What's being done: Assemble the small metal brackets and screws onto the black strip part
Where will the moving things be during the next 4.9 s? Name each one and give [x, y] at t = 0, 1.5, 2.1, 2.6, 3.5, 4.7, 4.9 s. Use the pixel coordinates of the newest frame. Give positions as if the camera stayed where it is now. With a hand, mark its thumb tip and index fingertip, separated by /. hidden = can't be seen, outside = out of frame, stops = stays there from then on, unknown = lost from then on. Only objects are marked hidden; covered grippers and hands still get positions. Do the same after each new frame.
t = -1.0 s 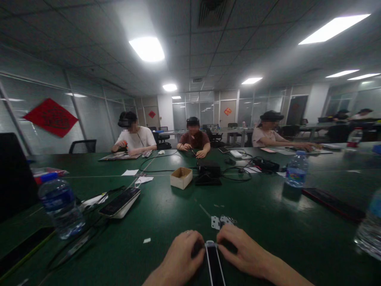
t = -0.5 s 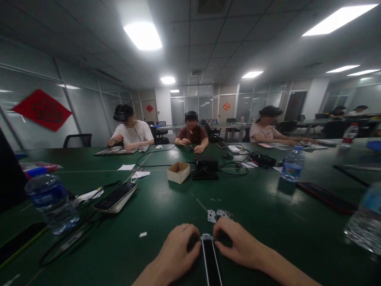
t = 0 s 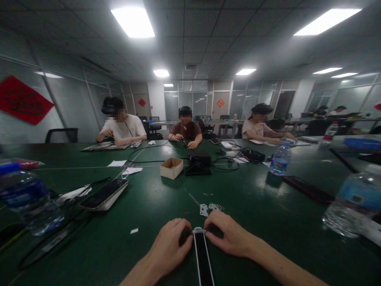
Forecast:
black strip with silver frame: [203, 257] [201, 248] [201, 247] [201, 250] stops
right hand: [208, 233]/[206, 232] [208, 233]/[206, 233] [211, 232]/[208, 234] [209, 232]/[206, 234] [206, 232]/[205, 235] [222, 207]/[219, 209] [224, 209]/[219, 210]

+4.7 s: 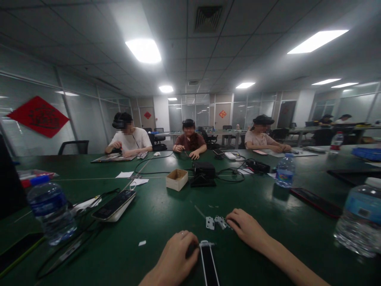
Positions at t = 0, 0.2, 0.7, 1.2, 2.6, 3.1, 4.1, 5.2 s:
right hand: [228, 219]/[225, 222] [231, 222]/[226, 223] [232, 221]/[230, 224] [230, 220]/[224, 218] [231, 217]/[226, 219] [211, 246]/[205, 251] [219, 244]/[216, 248] [217, 244]/[215, 248]

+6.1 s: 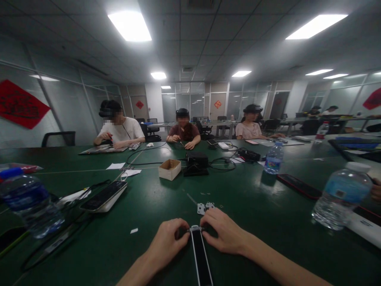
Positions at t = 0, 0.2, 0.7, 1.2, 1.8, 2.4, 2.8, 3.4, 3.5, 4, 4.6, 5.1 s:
black strip with silver frame: [200, 255] [200, 255] [200, 255] [200, 253] [199, 250] [199, 248] [199, 245] [198, 245] [198, 244] [198, 241] [199, 249] [200, 253]
right hand: [207, 233]/[203, 230] [206, 232]/[203, 230] [206, 232]/[203, 230] [206, 231]/[203, 230] [206, 231]/[203, 230] [206, 231]/[202, 231] [205, 231]/[202, 230] [205, 231]/[202, 231] [205, 230]/[202, 230] [205, 231]/[202, 231] [212, 215]/[208, 213] [223, 206]/[219, 205]

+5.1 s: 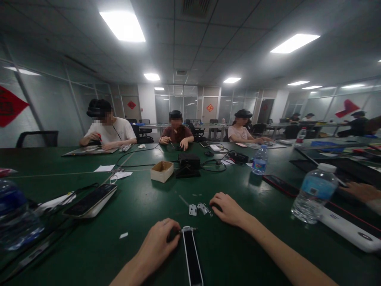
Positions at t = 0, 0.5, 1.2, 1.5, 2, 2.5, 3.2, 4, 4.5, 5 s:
small metal bracket with holes: [203, 207] [203, 207] [203, 207] [203, 207] [203, 207] [203, 207] [203, 207] [201, 208] [217, 196] hidden
tiny metal fastener: hidden hidden [211, 215] [209, 211] [194, 227] [196, 229] hidden hidden hidden hidden
right hand: [214, 208]/[210, 207] [209, 207]/[204, 205] [213, 213]/[215, 213] [212, 212]/[209, 210] [198, 226]/[194, 228] [199, 232]/[197, 230] [196, 235]/[196, 231] [203, 212]/[203, 212] [219, 197]/[220, 199] [208, 212]/[206, 211]

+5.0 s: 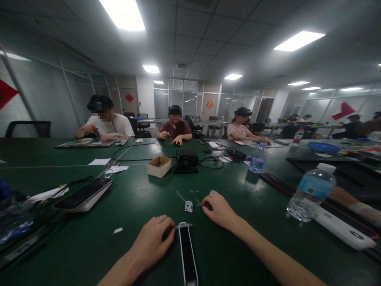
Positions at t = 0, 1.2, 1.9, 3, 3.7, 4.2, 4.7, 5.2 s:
tiny metal fastener: hidden hidden hidden hidden [205, 210] [205, 210] [205, 212] [189, 221]
right hand: [204, 208]/[203, 207] [197, 225]/[197, 228] [194, 230]/[193, 226] [208, 208]/[206, 207] [208, 207]/[203, 206] [207, 209]/[208, 211] [208, 212]/[209, 215] [194, 219]/[188, 221]

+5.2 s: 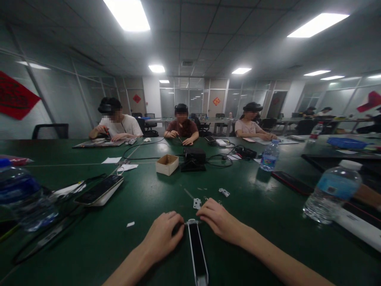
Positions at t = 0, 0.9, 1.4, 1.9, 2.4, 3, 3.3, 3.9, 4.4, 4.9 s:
left hand: [182, 226]/[184, 229] [182, 226]/[184, 229] [182, 225]/[184, 229] [182, 225]/[184, 228] [182, 225]/[185, 228] [182, 225]/[185, 228] [182, 225]/[185, 228] [181, 221]/[182, 224] [179, 217]/[181, 221] [179, 217]/[182, 215]
right hand: [203, 216]/[197, 217] [202, 226]/[198, 223] [202, 226]/[200, 223] [203, 228]/[200, 221] [202, 226]/[199, 223] [202, 226]/[199, 223] [205, 222]/[201, 215] [214, 197]/[208, 193] [209, 200]/[205, 199] [205, 199]/[203, 199]

